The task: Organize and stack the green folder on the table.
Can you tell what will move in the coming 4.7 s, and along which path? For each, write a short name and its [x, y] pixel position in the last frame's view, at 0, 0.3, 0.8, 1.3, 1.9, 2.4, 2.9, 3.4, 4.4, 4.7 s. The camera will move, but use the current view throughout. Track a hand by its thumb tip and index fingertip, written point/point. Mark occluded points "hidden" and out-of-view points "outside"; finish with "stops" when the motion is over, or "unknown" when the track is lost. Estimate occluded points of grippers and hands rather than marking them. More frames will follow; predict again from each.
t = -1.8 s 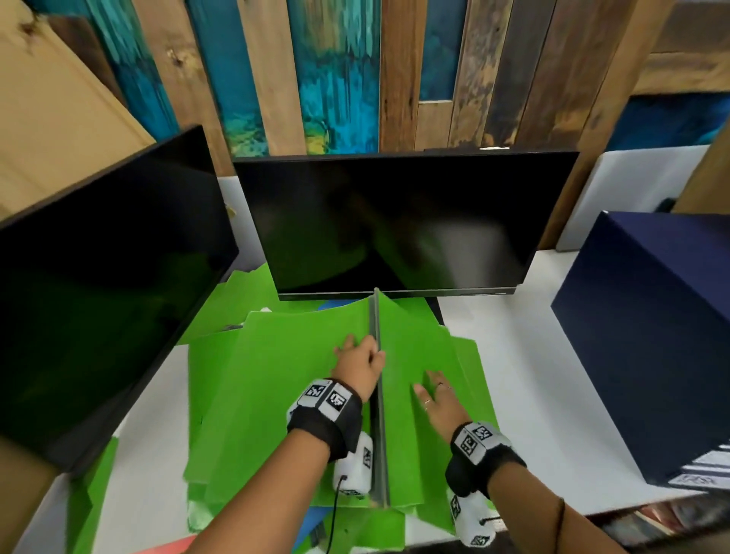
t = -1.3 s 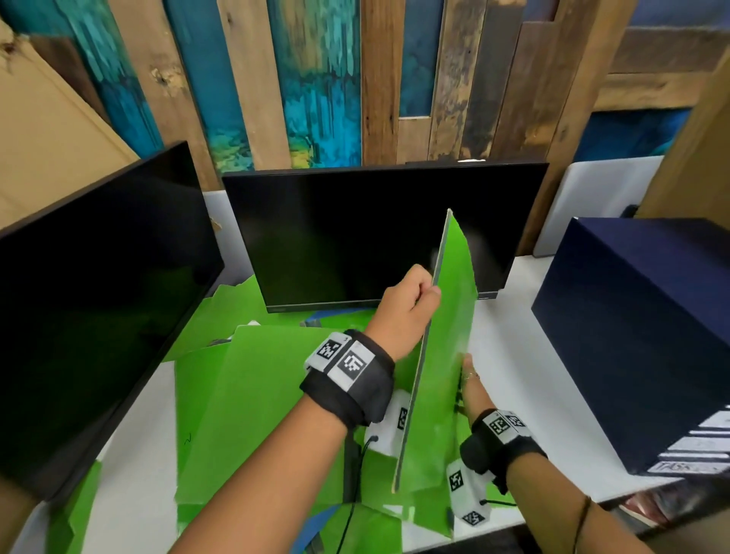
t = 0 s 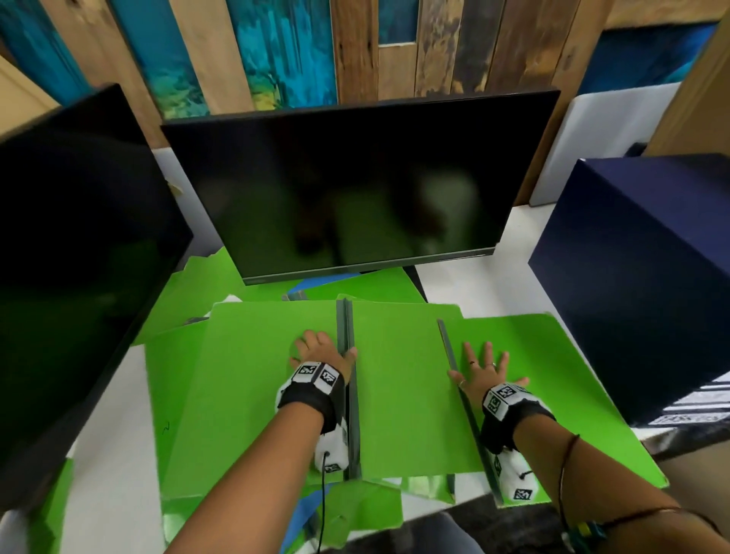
green folder with grey spine: [547, 400] [512, 400] [512, 400] [512, 400] [512, 400] [512, 400] [512, 400] hidden hidden hidden
green folder with grey spine: [348, 388] [346, 390] [325, 399] [308, 410] [315, 394] [372, 352] [449, 397] [497, 414] [534, 479] [534, 479]
green folder with torn white label: hidden hidden hidden hidden hidden hidden [345, 397] [384, 395] [383, 305] [369, 294]
left hand: [351, 347]/[320, 338] [299, 363]/[257, 343] [259, 384]/[181, 354] [236, 384]/[147, 377] [202, 345]/[168, 340] [360, 314]/[362, 312] [368, 359]/[360, 331] [367, 384]/[334, 335] [309, 269]/[310, 251] [309, 282]/[298, 271]
right hand: [452, 373]/[466, 346] [435, 360]/[433, 336] [396, 355]/[437, 330] [377, 359]/[434, 344] [408, 303]/[434, 318] [371, 292]/[361, 320] [478, 312]/[523, 322] [477, 343]/[510, 319] [450, 330]/[472, 340] [456, 273]/[434, 287]

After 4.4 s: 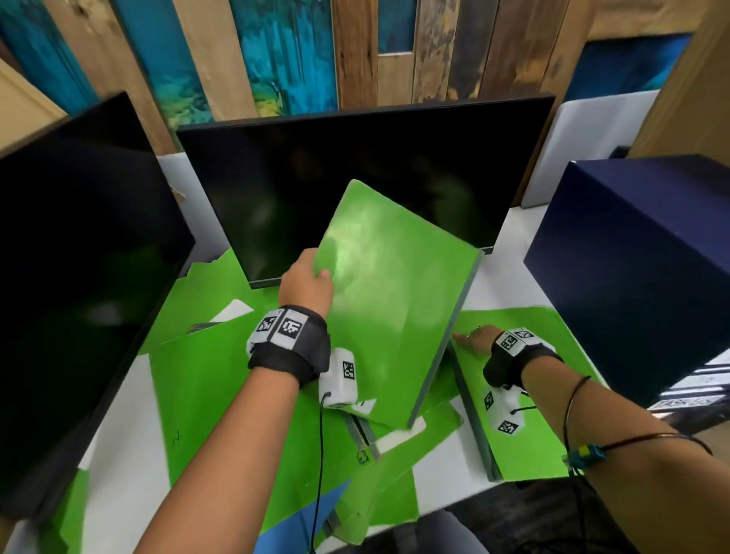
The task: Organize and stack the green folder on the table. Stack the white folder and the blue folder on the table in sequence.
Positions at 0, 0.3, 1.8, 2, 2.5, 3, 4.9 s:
green folder with torn white label: [394, 303] [378, 292] [495, 344] [498, 345] [519, 371] [544, 377] [526, 434]
green folder with wide grey spine: [245, 394] [245, 394] [245, 394] [245, 394] [245, 394] [331, 366] [314, 325]
left hand: [319, 269]/[320, 252] [318, 283]/[306, 272] [416, 359]/[417, 354] [418, 356]/[416, 353] [467, 417]/[441, 392] [383, 348]/[387, 336] unknown
right hand: [454, 327]/[474, 336] [461, 270]/[440, 284] [492, 321]/[562, 324] [506, 328]/[577, 338] [521, 347]/[561, 329] [462, 342]/[478, 319] [331, 305]/[339, 287]

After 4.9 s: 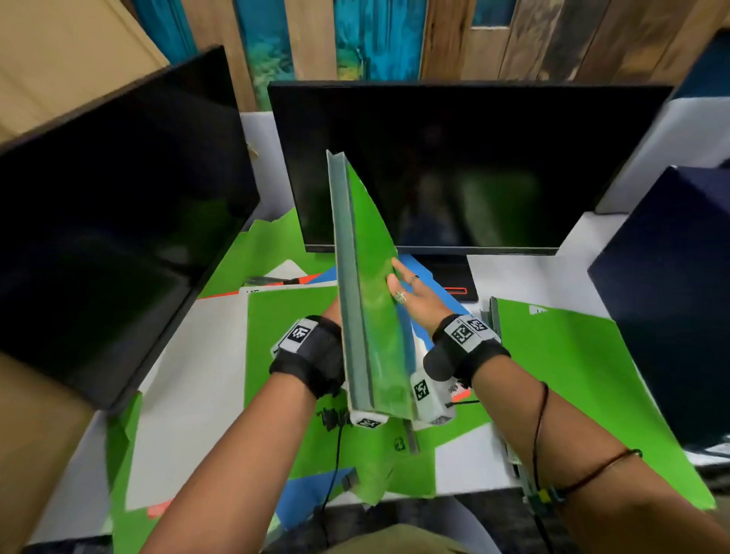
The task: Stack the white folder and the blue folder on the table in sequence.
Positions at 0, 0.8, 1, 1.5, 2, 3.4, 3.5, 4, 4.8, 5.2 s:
green folder with wide grey spine: [367, 291] [506, 346] [538, 359] [583, 389] [580, 384] [580, 384] hidden hidden hidden hidden
green folder with black scribble: [291, 383] [291, 383] [291, 383] [291, 383] [338, 379] [535, 366] [542, 369] [595, 389] stops
white folder marked H.R.: [194, 388] [194, 388] [194, 388] [194, 388] [194, 388] [194, 388] [194, 388] [194, 388] [321, 363] [355, 316]
right hand: [382, 278]/[391, 262] [532, 325]/[573, 333] [545, 337]/[600, 339] [509, 363]/[543, 341] [386, 380]/[398, 386] [544, 361]/[628, 352] [551, 359]/[622, 345] [475, 350]/[495, 331] [426, 310]/[427, 301] [475, 284]/[467, 296]

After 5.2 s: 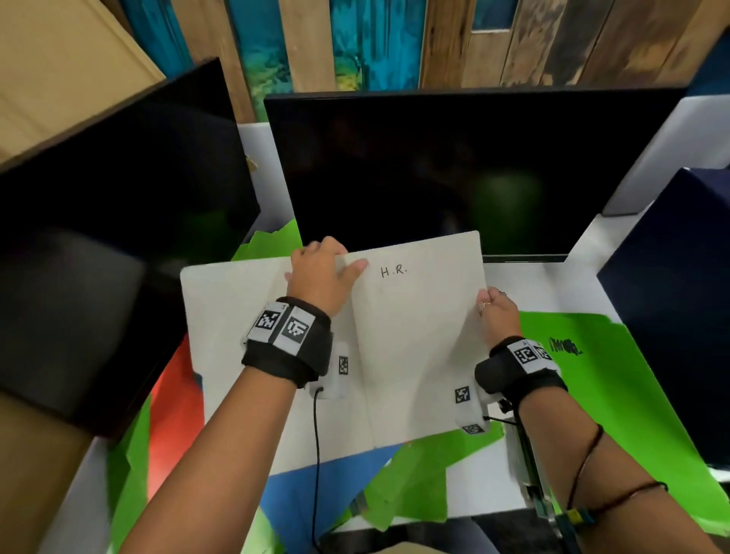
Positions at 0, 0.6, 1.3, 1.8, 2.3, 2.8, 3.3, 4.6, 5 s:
white folder marked H.R.: [359, 348] [418, 338] [506, 363] [599, 413] [614, 409] stops
blue folder labelled ADMIN: [319, 485] [319, 485] [319, 485] [319, 485] [356, 377] [345, 381] [360, 371] [396, 319] [429, 328]
left hand: [362, 257]/[341, 250] [410, 292]/[388, 252] [445, 350]/[447, 324] [506, 386]/[499, 369] [319, 337]/[313, 309] [310, 316]/[295, 298] [329, 290]/[317, 267] [318, 313]/[298, 292] [353, 339]/[340, 328]
right hand: [482, 295]/[474, 308] [463, 287]/[453, 292] [535, 308]/[571, 299] [514, 385]/[546, 354] [441, 347]/[445, 324] [412, 381]/[430, 336] [449, 292]/[461, 286] [424, 329]/[418, 328] [456, 344]/[476, 326]

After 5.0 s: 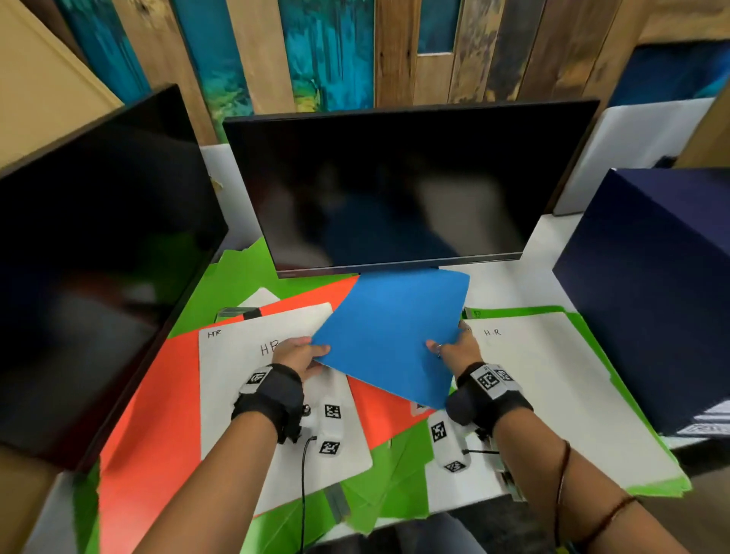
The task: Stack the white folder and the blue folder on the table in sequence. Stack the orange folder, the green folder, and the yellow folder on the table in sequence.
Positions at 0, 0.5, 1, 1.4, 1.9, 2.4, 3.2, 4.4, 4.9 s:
blue folder labelled ADMIN: [397, 329] [453, 336] [526, 346] [587, 308] [530, 330] [533, 372] [524, 308] stops
white folder marked HR twice: [279, 406] [279, 406] [279, 406] [279, 406] [279, 406] [279, 406] [288, 399] [566, 387] [565, 394]
orange folder with black spine: [160, 434] [160, 434] [160, 434] [160, 434] [160, 434] [160, 434] [160, 434] [160, 434] [293, 380]
left hand: [327, 349]/[314, 339] [393, 367]/[392, 357] [451, 374]/[454, 362] [482, 356]/[481, 347] [428, 307]/[439, 302] [477, 381]/[473, 339] [277, 373]/[213, 353] [439, 362]/[433, 331] [330, 376]/[285, 347]
right hand: [427, 344]/[445, 326] [501, 343]/[515, 328] [582, 365]/[607, 349] [627, 356]/[655, 343] [630, 357]/[627, 347] [534, 402]/[579, 377] [342, 368]/[355, 370] [487, 363]/[509, 335] [401, 357]/[416, 344]

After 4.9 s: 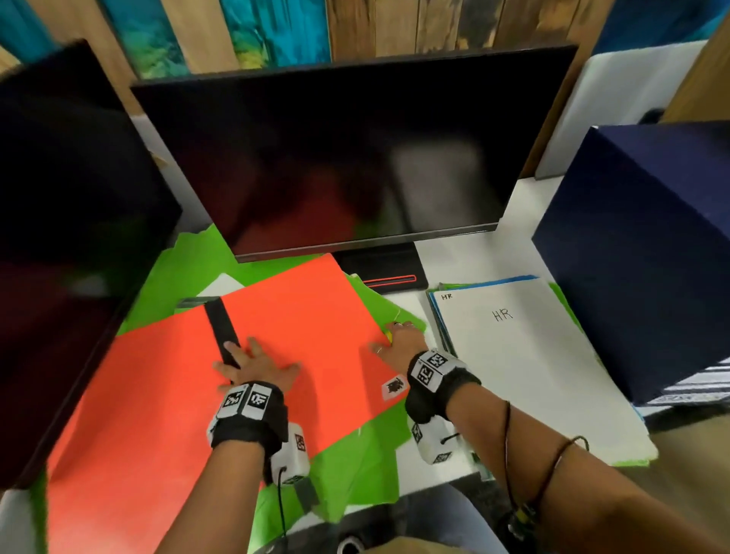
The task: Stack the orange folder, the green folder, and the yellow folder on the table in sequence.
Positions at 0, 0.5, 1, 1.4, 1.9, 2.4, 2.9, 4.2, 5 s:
orange folder with black spine: [240, 383] [257, 395] [329, 370] [308, 385] [318, 391] [310, 380] [354, 310] [520, 381] [544, 377]
translucent green folder with grey spine: hidden hidden [124, 416] [124, 416] [124, 416] [124, 416] [124, 416] [124, 416] [270, 380]
left hand: [297, 364]/[249, 337] [313, 338]/[281, 327] [365, 317]/[348, 307] [235, 278]/[272, 288] [275, 367]/[201, 327] [332, 332]/[284, 256] [349, 252]/[331, 252] [465, 395]/[436, 346] [324, 315]/[315, 291]
right hand: [371, 340]/[388, 325] [390, 311]/[396, 300] [391, 287]/[368, 279] [337, 366]/[325, 346] [370, 376]/[409, 330] [380, 329]/[381, 300] [429, 253]/[416, 230] [512, 339]/[571, 299] [355, 380]/[369, 349]

